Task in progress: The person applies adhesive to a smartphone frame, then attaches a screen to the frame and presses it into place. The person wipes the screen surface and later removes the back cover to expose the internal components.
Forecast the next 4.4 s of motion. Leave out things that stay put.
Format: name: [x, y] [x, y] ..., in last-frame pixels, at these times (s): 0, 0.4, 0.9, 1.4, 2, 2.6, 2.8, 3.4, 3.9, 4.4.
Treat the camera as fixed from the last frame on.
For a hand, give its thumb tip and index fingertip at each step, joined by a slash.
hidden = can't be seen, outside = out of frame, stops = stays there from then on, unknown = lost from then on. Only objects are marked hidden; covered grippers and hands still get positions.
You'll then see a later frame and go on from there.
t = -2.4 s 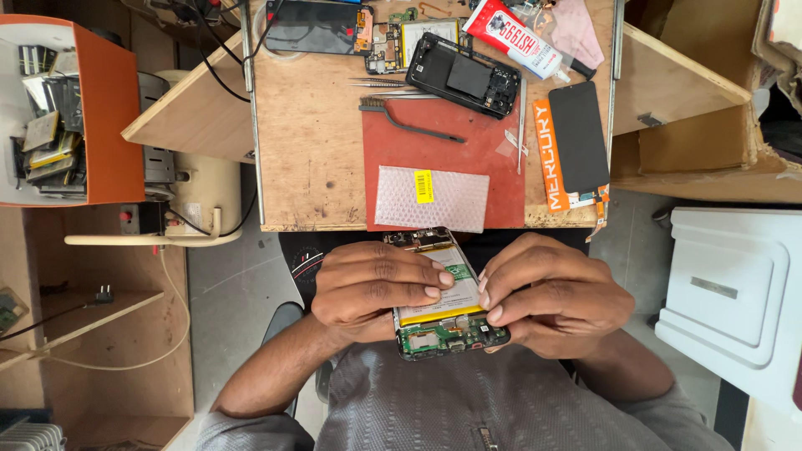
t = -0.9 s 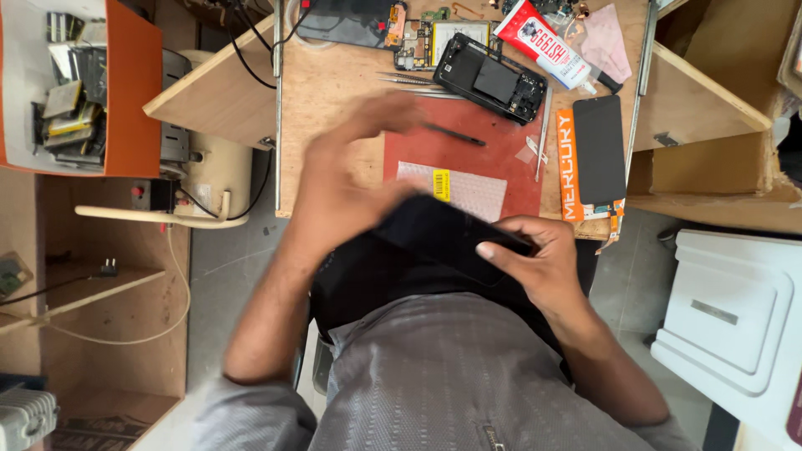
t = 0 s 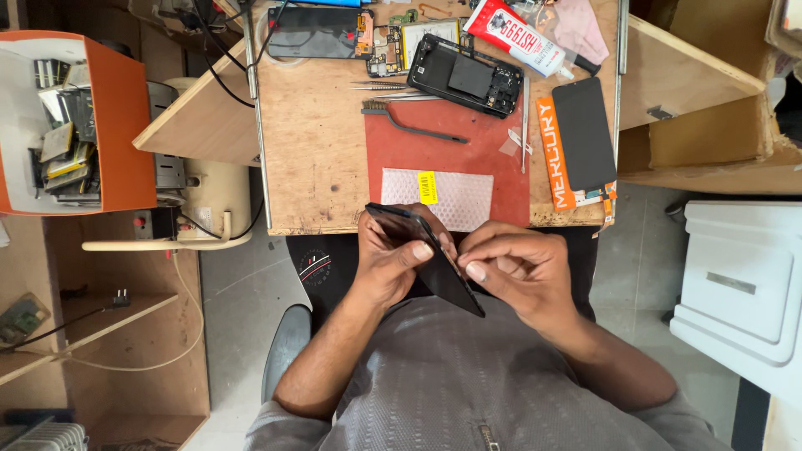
opened smartphone with exposed battery: [429, 257] [428, 258] [428, 259] [427, 260] [426, 258] [426, 258] [427, 258] [427, 258] [427, 258] [429, 221]
left hand: [429, 247]/[434, 239] [437, 256]/[438, 241] [441, 256]/[438, 237] [438, 256]/[435, 236] [439, 254]/[436, 231] [440, 253]/[437, 232] [440, 256]/[435, 230] [441, 255]/[436, 231] [439, 256]/[434, 232] [432, 197]/[427, 181]
right hand: [475, 266]/[465, 258] [468, 277]/[461, 267] [466, 279]/[461, 273] [464, 279]/[459, 273] [466, 277]/[461, 271] [466, 277]/[462, 273] [466, 278]/[462, 274] [466, 279]/[463, 274] [465, 277]/[459, 271] [453, 243]/[454, 238]

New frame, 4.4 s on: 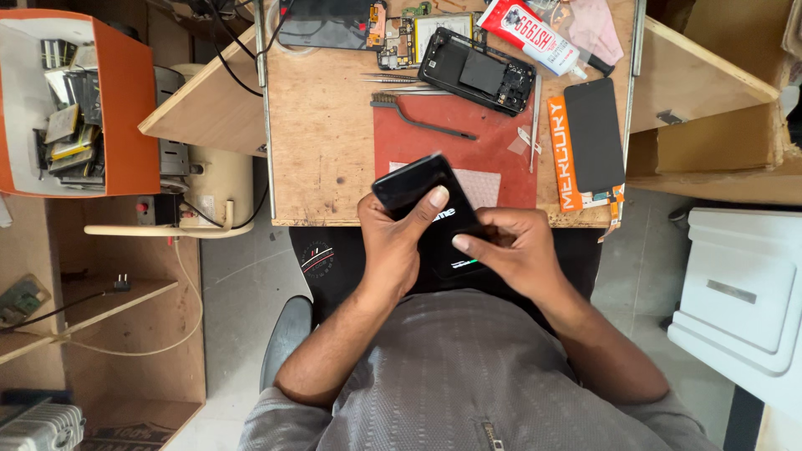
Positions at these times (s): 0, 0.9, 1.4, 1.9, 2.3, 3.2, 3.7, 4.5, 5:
opened smartphone with exposed battery: [436, 219] [483, 178] [449, 182] [662, 213] [525, 205] [431, 189] [425, 184] [437, 185] [438, 183]
bubble wrap sleeve with yellow sticker: [471, 187] [437, 199] [434, 201] [457, 238] [443, 207] [440, 196] stops
left hand: [441, 195]/[436, 179] [411, 217]/[399, 163] [417, 229]/[398, 163] [425, 277]/[411, 242] [423, 196]/[416, 180] [409, 239]/[394, 174] [409, 237]/[399, 178] stops
right hand: [459, 242]/[460, 237] [511, 191]/[516, 175] [486, 192]/[488, 177] [668, 254]/[688, 249] [571, 229]/[581, 216] [458, 214]/[453, 207] [458, 234]/[467, 179] [462, 233]/[464, 172] [509, 131]/[509, 118]

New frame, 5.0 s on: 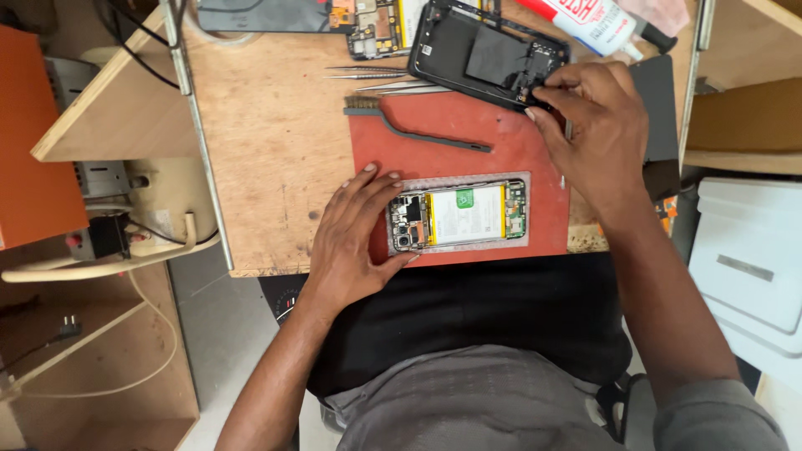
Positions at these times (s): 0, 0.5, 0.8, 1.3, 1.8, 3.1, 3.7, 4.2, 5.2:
black phone midframe: [489, 55] [485, 62] [496, 60] [477, 125] [471, 156] [542, 194] [583, 331] [565, 317] [436, 297]
left hand: [414, 256]/[398, 187] [413, 256]/[396, 187] [413, 259]/[396, 188] [381, 236]/[346, 202] [464, 221]/[470, 179] [476, 229]/[485, 229] [487, 399]/[473, 291] [465, 314]/[482, 310] [381, 329]/[475, 242]
right hand: [538, 114]/[541, 98] [547, 103]/[550, 104] [547, 104]/[556, 109] [540, 154]/[554, 161] [540, 183]/[555, 189] [585, 242]/[585, 242] [615, 284]/[588, 309] [605, 286]/[584, 304] [559, 219]/[548, 210]

